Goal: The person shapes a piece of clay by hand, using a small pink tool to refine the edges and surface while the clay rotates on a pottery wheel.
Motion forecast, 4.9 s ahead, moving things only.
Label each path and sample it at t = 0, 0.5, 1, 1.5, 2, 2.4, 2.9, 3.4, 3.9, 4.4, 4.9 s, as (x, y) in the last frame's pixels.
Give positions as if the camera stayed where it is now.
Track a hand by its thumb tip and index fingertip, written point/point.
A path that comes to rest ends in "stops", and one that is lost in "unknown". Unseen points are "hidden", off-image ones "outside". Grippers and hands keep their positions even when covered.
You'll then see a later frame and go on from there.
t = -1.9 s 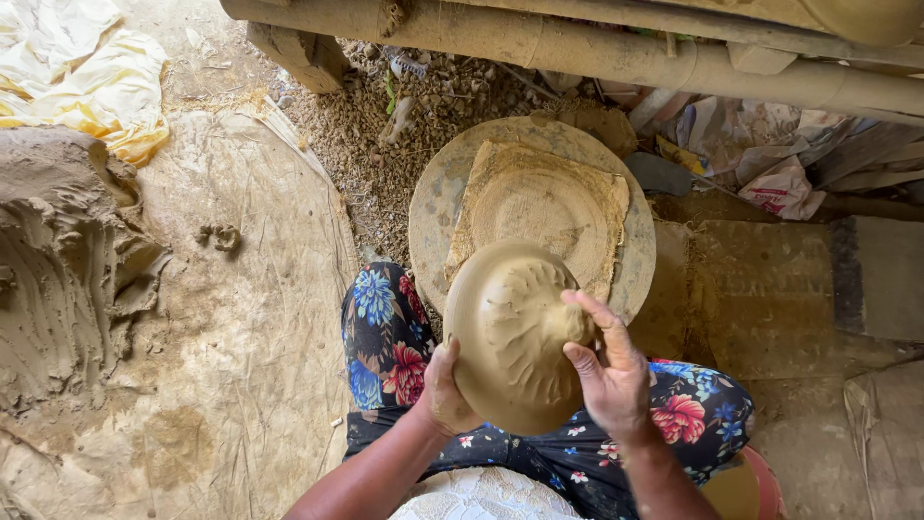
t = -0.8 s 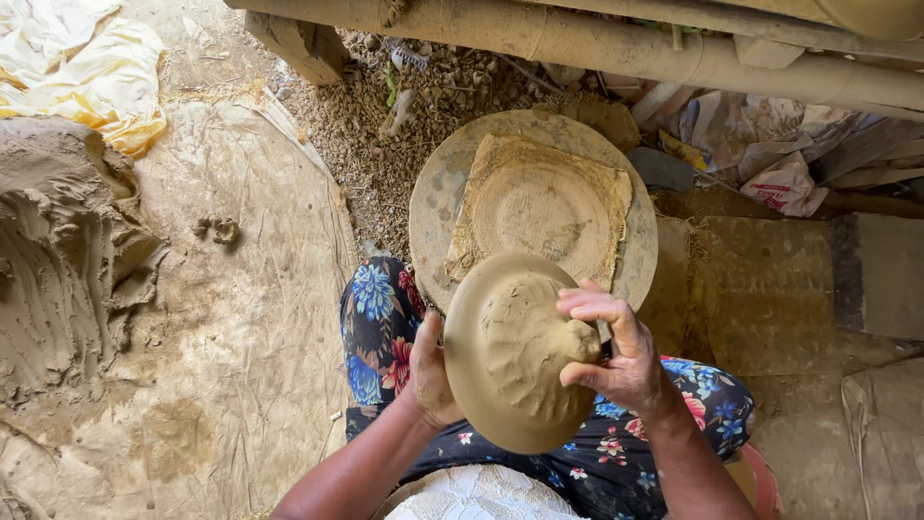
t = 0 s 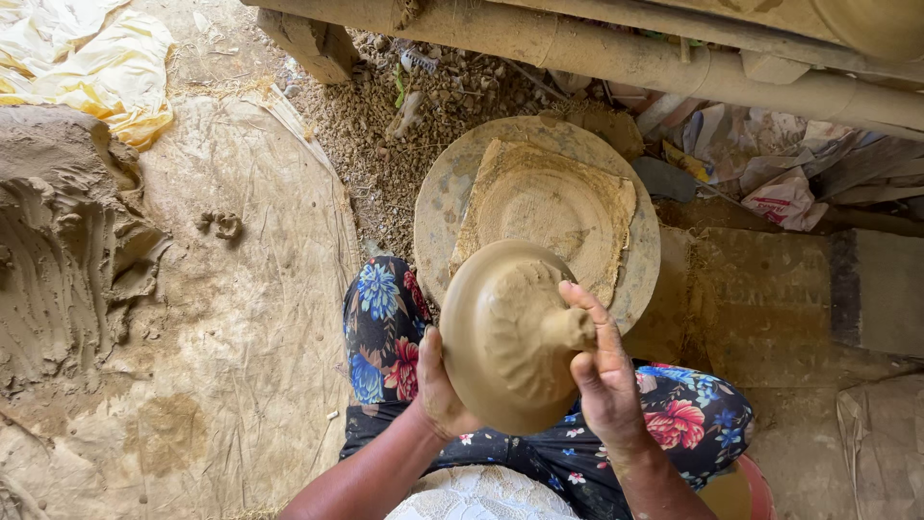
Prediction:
clay lid with knob: (514, 337) (508, 339) (520, 356) (525, 355) (527, 368) (530, 328) (530, 375) (528, 366) (523, 357) (528, 361) (561, 238)
left hand: (428, 326)/(511, 312) (433, 332)/(497, 321) (446, 330)/(510, 327) (447, 321)/(515, 320) (447, 316)/(529, 323) (505, 348)/(549, 336) (452, 322)/(523, 327) (447, 321)/(515, 325) (443, 319)/(510, 322) (469, 311)/(533, 322) (364, 232)/(372, 226)
right hand: (581, 363)/(582, 292) (590, 359)/(559, 320) (574, 415)/(548, 350) (588, 413)/(595, 304) (606, 412)/(568, 324) (617, 343)/(609, 298) (570, 427)/(545, 352) (581, 427)/(578, 353) (584, 425)/(582, 333) (544, 372)/(559, 309) (576, 238)/(597, 208)

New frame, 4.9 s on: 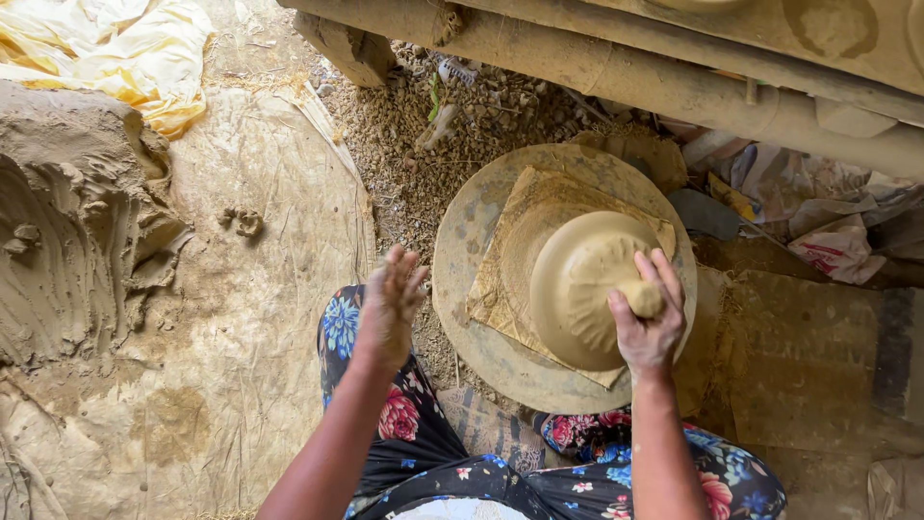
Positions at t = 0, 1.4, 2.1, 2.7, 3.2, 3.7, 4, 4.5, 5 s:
clay lid with knob: (598, 289) (578, 267) (581, 263) (576, 261) (575, 260) (575, 264) (580, 268) stops
round pottery wheel: (564, 279) (579, 276) (575, 269) (583, 271) (570, 263) (575, 270) stops
left hand: (388, 262)/(398, 249) (481, 359)/(473, 358) (487, 179)/(456, 170) (448, 290)/(417, 264) (455, 231)/(446, 238) (467, 218)/(430, 189) (486, 171)/(461, 169) (453, 256)/(411, 232) (464, 276)/(457, 276)
right hand: (615, 293)/(642, 261) (638, 280)/(638, 269) (636, 289)/(640, 278) (629, 288)/(637, 267) (626, 287)/(635, 270) stops

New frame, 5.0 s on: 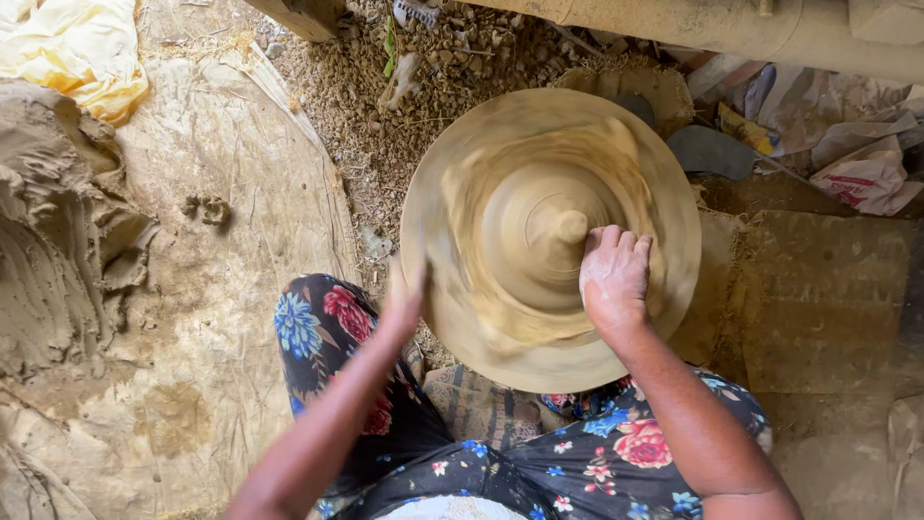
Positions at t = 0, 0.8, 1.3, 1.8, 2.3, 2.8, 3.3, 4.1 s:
left hand: (422, 257)/(420, 254) (438, 293)/(430, 289) (495, 405)/(481, 379) (497, 406)/(484, 377) (496, 405)/(483, 373) (478, 409)/(489, 379) (486, 414)/(490, 383) (487, 413)/(488, 386)
right hand: (600, 250)/(608, 236) (602, 254)/(610, 232) (605, 264)/(615, 255) (608, 253)/(620, 242) (608, 251)/(615, 220) (555, 305)/(588, 230) (535, 308)/(575, 239) (529, 314)/(563, 247)

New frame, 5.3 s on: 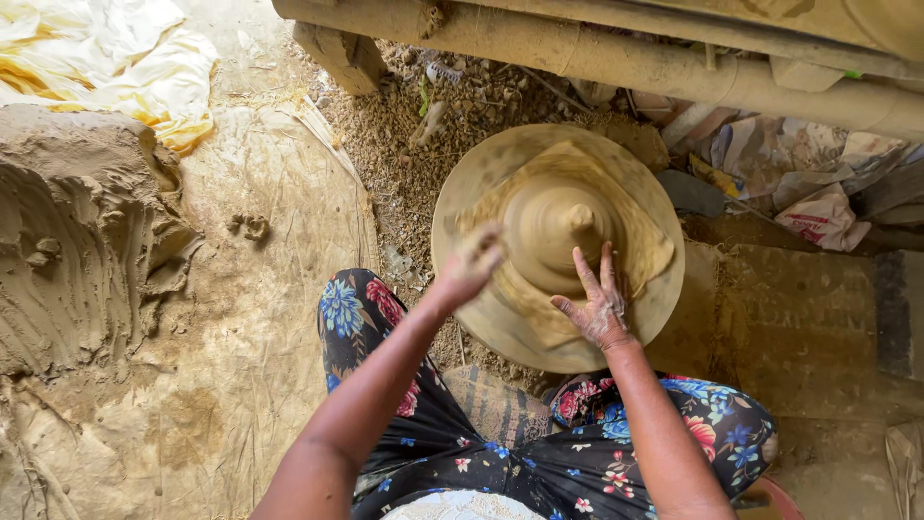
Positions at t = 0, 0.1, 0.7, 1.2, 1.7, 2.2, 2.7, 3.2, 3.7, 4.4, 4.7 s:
round pottery wheel: (557, 247) (559, 249) (554, 251) (552, 243) (553, 240) (550, 234) (549, 234) (552, 237) (593, 233) stops
left hand: (502, 256)/(502, 235) (473, 211)/(459, 186) (431, 209)/(433, 196) (427, 206)/(430, 196) (430, 208)/(430, 199) (429, 210)/(427, 201) (428, 210)/(427, 202) (429, 214)/(428, 205) (406, 188)/(374, 171) (727, 271)/(745, 207) (882, 457)/outside
right hand: (551, 302)/(578, 248) (549, 304)/(576, 250) (539, 318)/(570, 261) (537, 318)/(580, 263) (535, 316)/(572, 262) (540, 254)/(577, 200) (553, 234)/(609, 199) (555, 234)/(621, 189) outside outside outside

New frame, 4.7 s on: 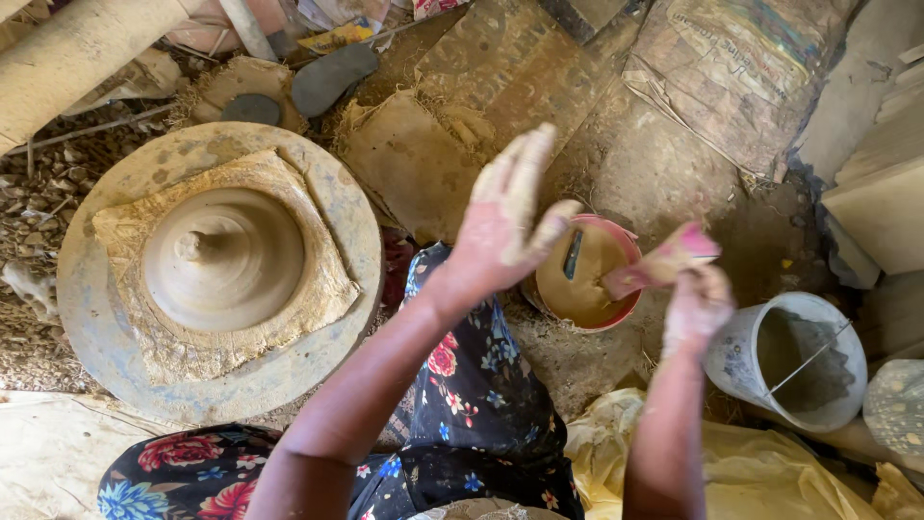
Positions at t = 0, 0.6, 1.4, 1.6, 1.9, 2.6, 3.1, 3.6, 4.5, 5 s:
round pottery wheel: (219, 272) (219, 272) (219, 272) (219, 272) (219, 272) (219, 272) (219, 272) (285, 256) (283, 257) (265, 260)
pink smoothing strip: (667, 260) (692, 280) hidden hidden hidden (500, 127) (342, 123) (275, 207) stops
left hand: (567, 205)/(539, 126) (662, 291)/(674, 286) (789, 237)/(784, 211) (787, 244)/(783, 235) (764, 197)/(794, 159) (362, 180)/(286, 143) (237, 236)/(250, 236) (147, 287)/(115, 312) (150, 316)/(133, 331) (230, 371)/(206, 388)
right hand: (686, 270)/(690, 264) (660, 309)/(666, 299) (573, 304)/(595, 274) (567, 312)/(597, 282) (559, 358)/(594, 321) (423, 14)/outside (398, 40)/(381, 25) (269, 224)/(282, 207) (259, 224)/(278, 224) (268, 225)/(284, 221)

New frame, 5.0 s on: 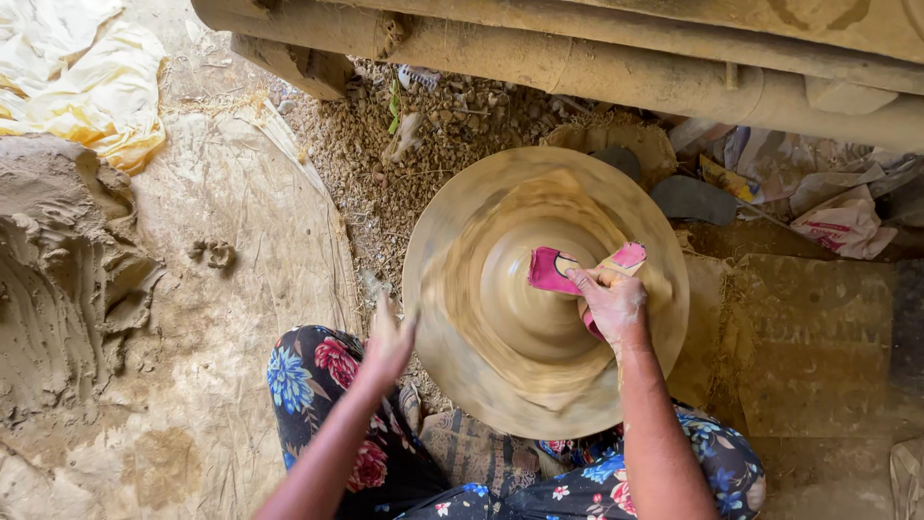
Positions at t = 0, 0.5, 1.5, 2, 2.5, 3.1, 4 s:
round pottery wheel: (544, 293) (541, 300) (546, 306) (546, 301) (555, 308) (553, 312) (553, 301)
left hand: (420, 312)/(383, 293) (434, 356)/(430, 355) (425, 279)/(427, 282) (477, 177)/(436, 150) (441, 345)/(433, 323) (531, 156)/(492, 119) (474, 455)/(480, 452)
right hand: (569, 274)/(574, 278) (568, 272)/(575, 281) (568, 278)/(577, 297) (569, 283)/(576, 301) (572, 282)/(577, 295) (571, 286)/(577, 300) (572, 283)/(584, 278)

